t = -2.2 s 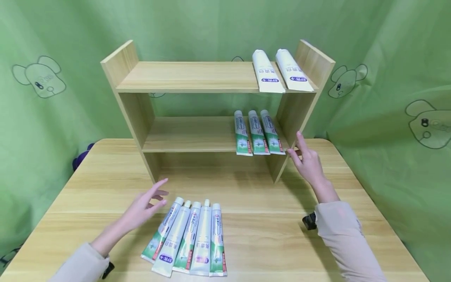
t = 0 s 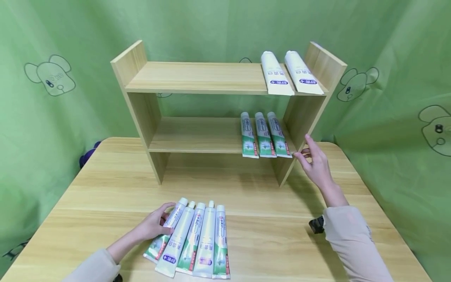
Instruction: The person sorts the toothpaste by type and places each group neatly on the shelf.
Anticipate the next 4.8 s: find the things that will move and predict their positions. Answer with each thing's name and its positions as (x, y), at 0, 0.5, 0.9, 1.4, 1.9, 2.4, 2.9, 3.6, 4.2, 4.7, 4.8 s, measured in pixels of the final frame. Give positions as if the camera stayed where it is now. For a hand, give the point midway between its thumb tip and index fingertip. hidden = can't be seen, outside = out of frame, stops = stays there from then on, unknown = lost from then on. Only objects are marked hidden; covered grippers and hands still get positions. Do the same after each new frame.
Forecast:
green and white toothpaste tube: (166, 230) (166, 230) (164, 229) (162, 230) (165, 223) (179, 211) (197, 190) (218, 167) (224, 164) (225, 153) (226, 153)
left hand: (187, 216) (185, 217) (186, 218) (184, 217) (185, 211) (196, 196) (212, 175) (229, 160) (236, 159) (236, 162) (238, 162)

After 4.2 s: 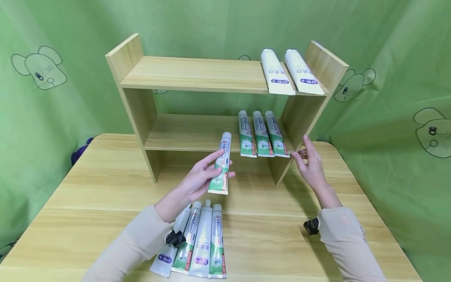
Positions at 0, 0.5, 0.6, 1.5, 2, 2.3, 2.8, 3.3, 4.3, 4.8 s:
green and white toothpaste tube: (222, 164) (224, 152) (224, 152) (230, 148) (228, 140) (229, 137) stops
left hand: (234, 158) (235, 162) (236, 162) (243, 162) (240, 156) (239, 152) (241, 149) (240, 149) (202, 177) (191, 191)

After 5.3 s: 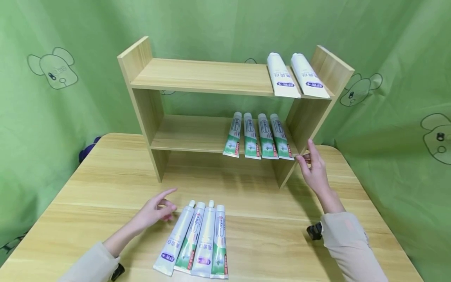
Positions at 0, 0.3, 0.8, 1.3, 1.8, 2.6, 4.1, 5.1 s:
white toothpaste tube with purple logo: (175, 239) (175, 239) (175, 239) (175, 239) (176, 238) (173, 235) (214, 211) (241, 120)
left hand: (188, 197) (187, 200) (191, 206) (192, 209) (195, 219) (196, 217) (230, 209) (254, 126)

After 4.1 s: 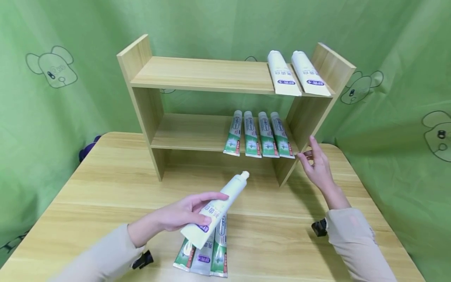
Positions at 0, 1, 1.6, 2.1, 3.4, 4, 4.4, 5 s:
white toothpaste tube with purple logo: (215, 210) (242, 118) (250, 88) (252, 88) (256, 73) stops
left hand: (231, 208) (255, 124) (264, 84) (265, 97) (271, 84) (248, 107) (217, 160) (207, 195)

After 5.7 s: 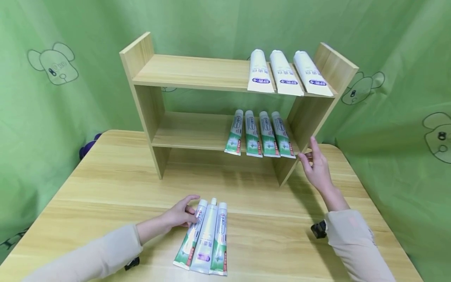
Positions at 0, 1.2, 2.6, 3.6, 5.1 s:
green and white toothpaste tube: (192, 234) (190, 233) (200, 196) (210, 157) (217, 145)
left hand: (210, 208) (209, 219) (214, 191) (222, 161) (223, 155)

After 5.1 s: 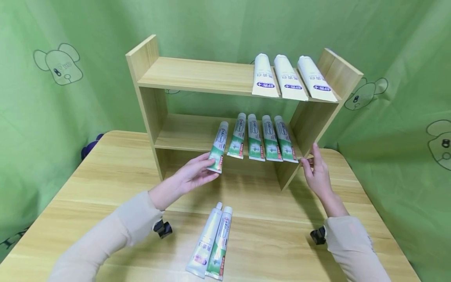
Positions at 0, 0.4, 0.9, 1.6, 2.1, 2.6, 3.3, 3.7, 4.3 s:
green and white toothpaste tube: (219, 147) (220, 144) (219, 141) (219, 138) (219, 135) stops
left hand: (226, 158) (228, 160) (228, 158) (231, 159) (230, 156) (227, 169) (218, 208) (219, 218) (221, 224)

